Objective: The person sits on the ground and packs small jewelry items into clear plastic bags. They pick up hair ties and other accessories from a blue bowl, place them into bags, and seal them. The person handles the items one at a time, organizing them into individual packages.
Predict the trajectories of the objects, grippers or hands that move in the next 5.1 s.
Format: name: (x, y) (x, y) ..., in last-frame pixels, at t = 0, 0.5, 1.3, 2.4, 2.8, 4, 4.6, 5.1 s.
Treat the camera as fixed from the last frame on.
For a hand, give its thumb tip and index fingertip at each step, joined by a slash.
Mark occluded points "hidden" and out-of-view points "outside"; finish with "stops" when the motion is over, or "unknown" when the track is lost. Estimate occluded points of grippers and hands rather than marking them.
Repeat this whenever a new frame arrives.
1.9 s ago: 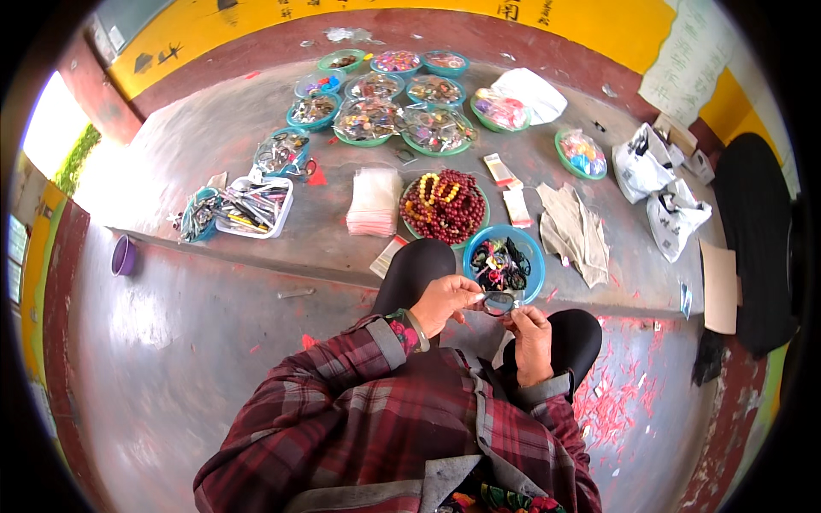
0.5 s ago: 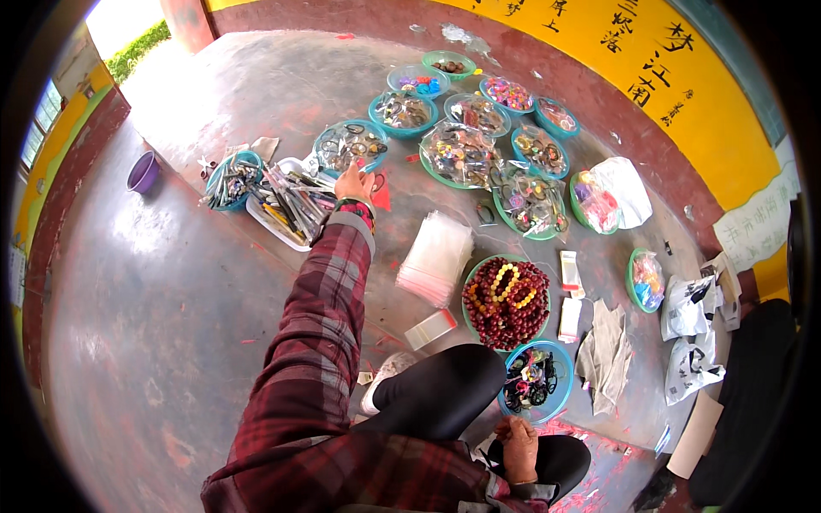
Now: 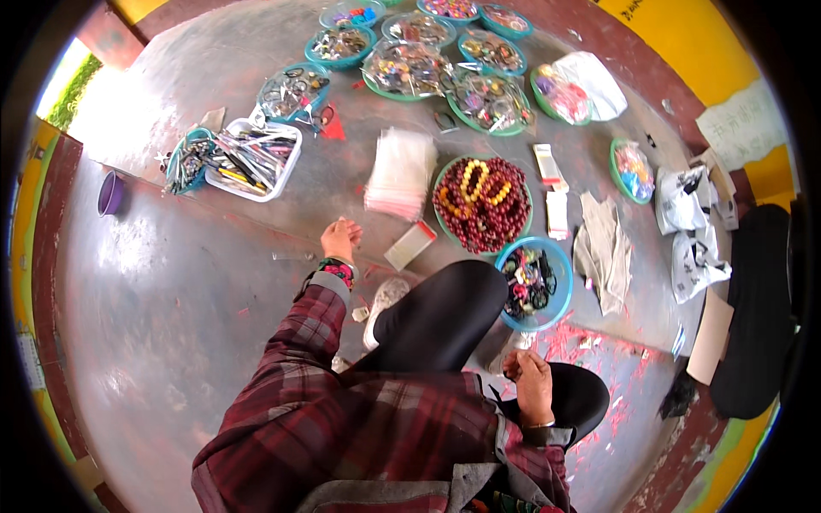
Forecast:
stack of small clear plastic bags with red strip: (410, 245) (413, 244) (450, 276) (519, 368) (522, 369) (521, 372) (517, 369) (515, 370)
left hand: (342, 218)/(350, 223) (407, 249)/(391, 236) (445, 270)/(449, 255) (510, 368)/(517, 355) (510, 368)/(517, 353) (514, 373)/(524, 354) (510, 361)/(517, 349) (511, 359)/(517, 351)
right hand: (523, 355)/(512, 356) (525, 365)/(514, 365) (514, 359)/(503, 361) (527, 357)/(527, 364) (520, 369)/(525, 364) (538, 358)/(533, 353) (534, 356)/(531, 359) (528, 357)/(526, 367)

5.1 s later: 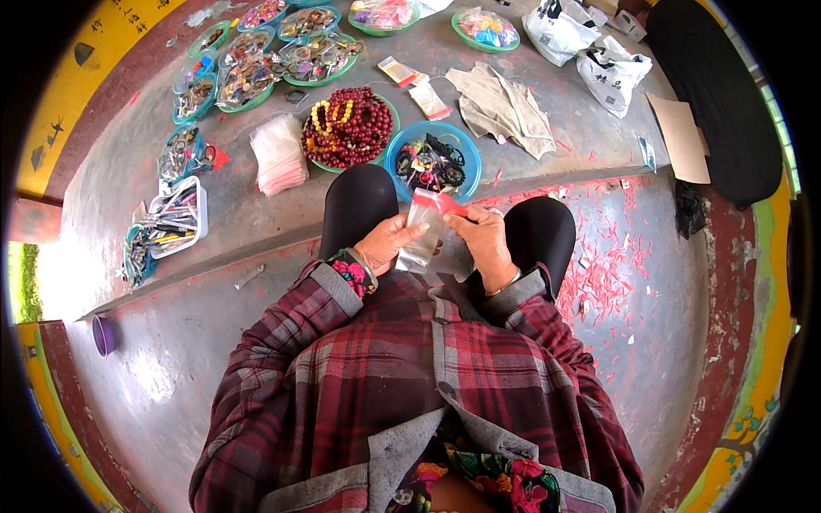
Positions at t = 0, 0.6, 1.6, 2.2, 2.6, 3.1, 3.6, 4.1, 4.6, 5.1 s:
stack of small clear plastic bags with red strip: (425, 231) (427, 231) (445, 220) (412, 224) (421, 231) (433, 242) (440, 242) (439, 228) (440, 232) (440, 235)
left hand: (424, 227)/(434, 220) (425, 231)/(434, 221) (428, 230)/(432, 221) (394, 205)/(392, 190) (422, 221)/(421, 204) (420, 210)/(429, 207) (435, 210)/(439, 203) (437, 223)/(440, 217) (427, 209)/(440, 208) (418, 197)/(439, 204)
right hand: (447, 218)/(454, 230) (438, 224)/(435, 216) (461, 206)/(460, 197) (433, 237)/(428, 222) (439, 222)/(439, 214) (447, 226)/(446, 222) (453, 212)/(457, 207) (457, 209)/(465, 203) (457, 215)/(460, 208) (459, 216)/(465, 211)

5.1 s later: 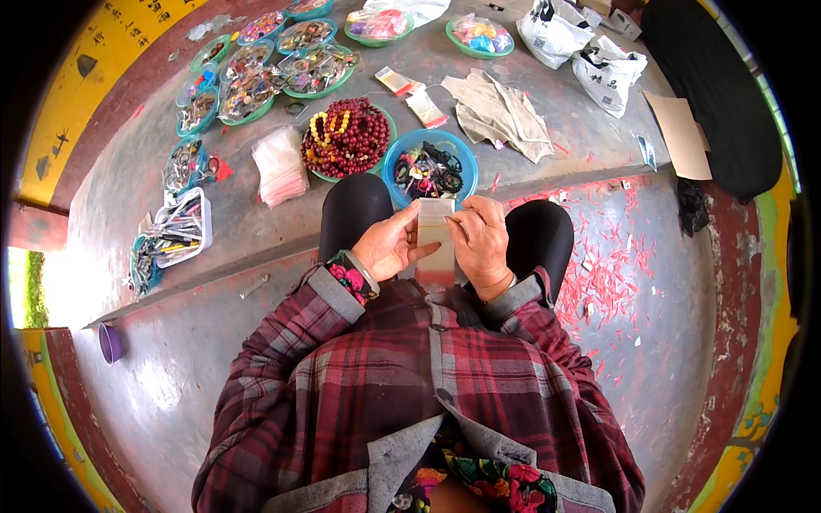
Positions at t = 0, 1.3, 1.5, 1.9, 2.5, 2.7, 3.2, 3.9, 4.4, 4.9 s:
left hand: (413, 203)/(434, 209) (411, 207)/(429, 209) (408, 202)/(428, 207) (413, 214)/(425, 214) (420, 218)/(433, 217) (411, 212)/(427, 214) (428, 231)/(437, 225) (424, 230)/(431, 229) (425, 230)/(433, 224) (424, 229)/(433, 223)
right hand: (453, 220)/(458, 215) (453, 227)/(454, 223) (450, 229)/(451, 224) (449, 232)/(447, 222) (449, 229)/(451, 223) (444, 235)/(445, 230) (452, 221)/(461, 219) (454, 225)/(456, 224) (448, 229)/(452, 221) (451, 227)/(450, 220)

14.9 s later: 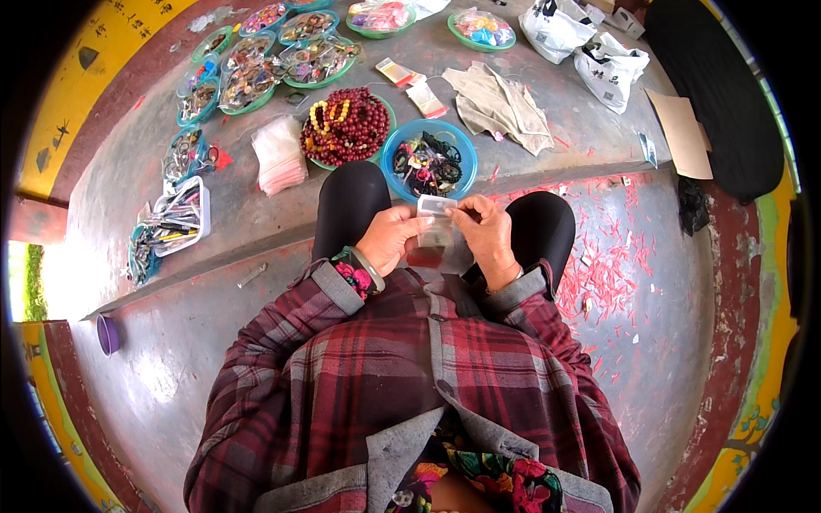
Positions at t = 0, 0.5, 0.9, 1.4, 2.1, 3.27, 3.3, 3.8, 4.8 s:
stack of small clear plastic bags with red strip: (432, 231) (432, 231) (433, 232) (435, 232) (431, 230) (435, 239) (434, 240) (427, 244) (452, 202)
left hand: (428, 221)/(435, 217) (424, 215)/(432, 214) (423, 216)/(432, 214) (426, 218)/(435, 216) (423, 215)/(432, 214) (429, 226)/(437, 221) (430, 227)/(437, 222) (422, 225)/(430, 221) (444, 189)/(453, 191)
right hand: (450, 212)/(460, 215) (451, 216)/(452, 212) (452, 216)/(454, 211) (454, 213)/(455, 198) (454, 219)/(447, 207) (450, 227)/(451, 214) (450, 228)/(451, 215) (451, 227)/(439, 217) (477, 193)/(490, 195)

